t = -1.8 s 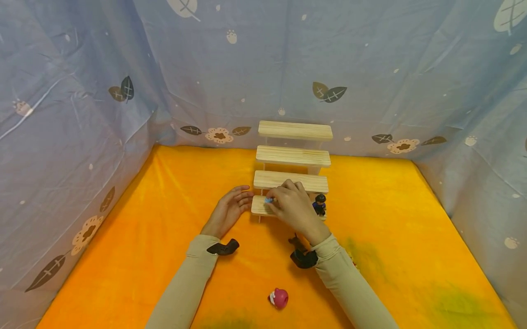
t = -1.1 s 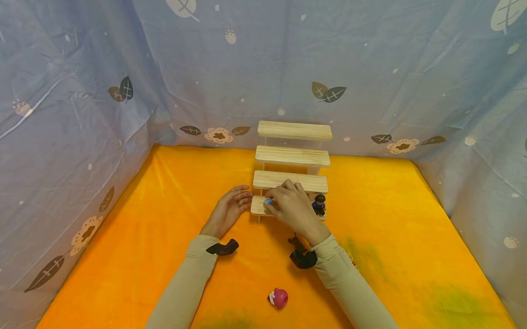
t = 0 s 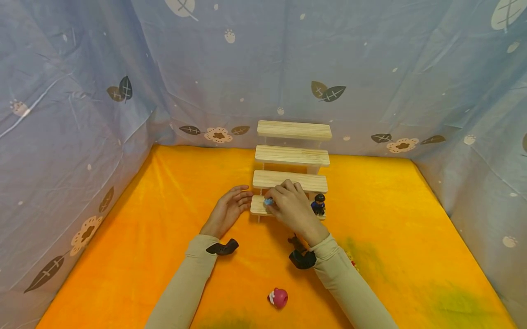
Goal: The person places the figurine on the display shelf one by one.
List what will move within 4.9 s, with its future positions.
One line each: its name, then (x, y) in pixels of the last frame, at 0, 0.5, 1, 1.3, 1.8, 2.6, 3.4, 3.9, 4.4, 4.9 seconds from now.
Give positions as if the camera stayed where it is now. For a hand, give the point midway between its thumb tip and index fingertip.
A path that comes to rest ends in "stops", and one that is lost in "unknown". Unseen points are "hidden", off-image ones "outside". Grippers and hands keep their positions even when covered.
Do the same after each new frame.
right hand: (267, 203) (266, 202) (271, 198) (279, 201) (293, 213) (297, 227) (297, 235) (294, 239) (288, 239) (282, 245)

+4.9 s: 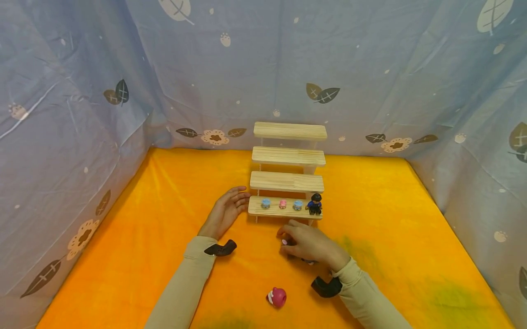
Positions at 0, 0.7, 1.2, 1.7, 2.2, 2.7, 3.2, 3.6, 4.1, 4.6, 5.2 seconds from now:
brown kangaroo figurine: (290, 244) (290, 246) (288, 248) (289, 248) (289, 248) (290, 253) (290, 254) (288, 249) (287, 240) (284, 237) (286, 234)
right hand: (279, 245) (283, 244) (282, 246) (282, 249) (284, 251) (282, 253) (282, 256) (281, 249) (283, 238) (286, 236) (286, 232)

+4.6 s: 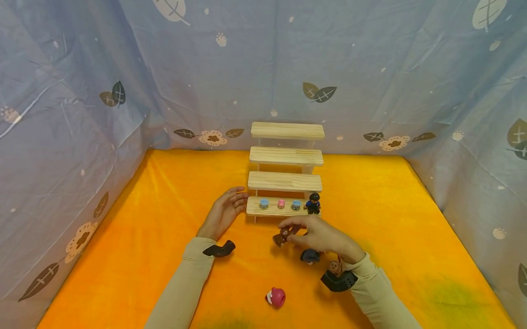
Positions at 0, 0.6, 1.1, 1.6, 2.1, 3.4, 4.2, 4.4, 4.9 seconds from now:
brown kangaroo figurine: (282, 238) (283, 234) (290, 225) (295, 209) (301, 198) (312, 177) stops
right hand: (285, 236) (284, 232) (291, 221) (298, 204) (304, 192) (316, 172) (320, 167) (319, 169) (317, 171)

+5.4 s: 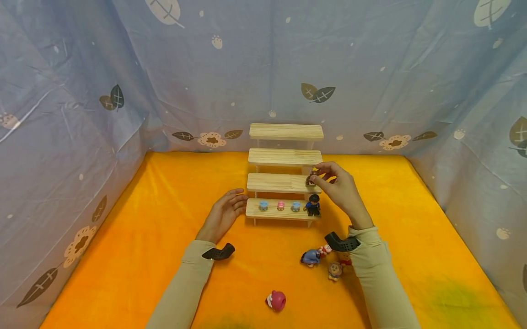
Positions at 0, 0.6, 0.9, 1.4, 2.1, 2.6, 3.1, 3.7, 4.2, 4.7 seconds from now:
right hand: (315, 172) (315, 172) (315, 173) (315, 172) (314, 172) (312, 173) (312, 173) (319, 169) (327, 173) (330, 189)

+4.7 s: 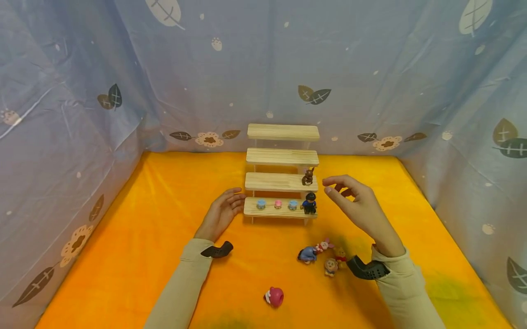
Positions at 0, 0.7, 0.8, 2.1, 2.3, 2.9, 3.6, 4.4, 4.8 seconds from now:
blue-gray donkey figurine: (307, 255) (307, 255) (307, 255) (307, 255) (307, 255) (307, 254) (307, 254) (305, 251) (304, 245)
right hand: (327, 186) (317, 213) (315, 218) (305, 249) (305, 251) (305, 255) (306, 256) (305, 256) (304, 249)

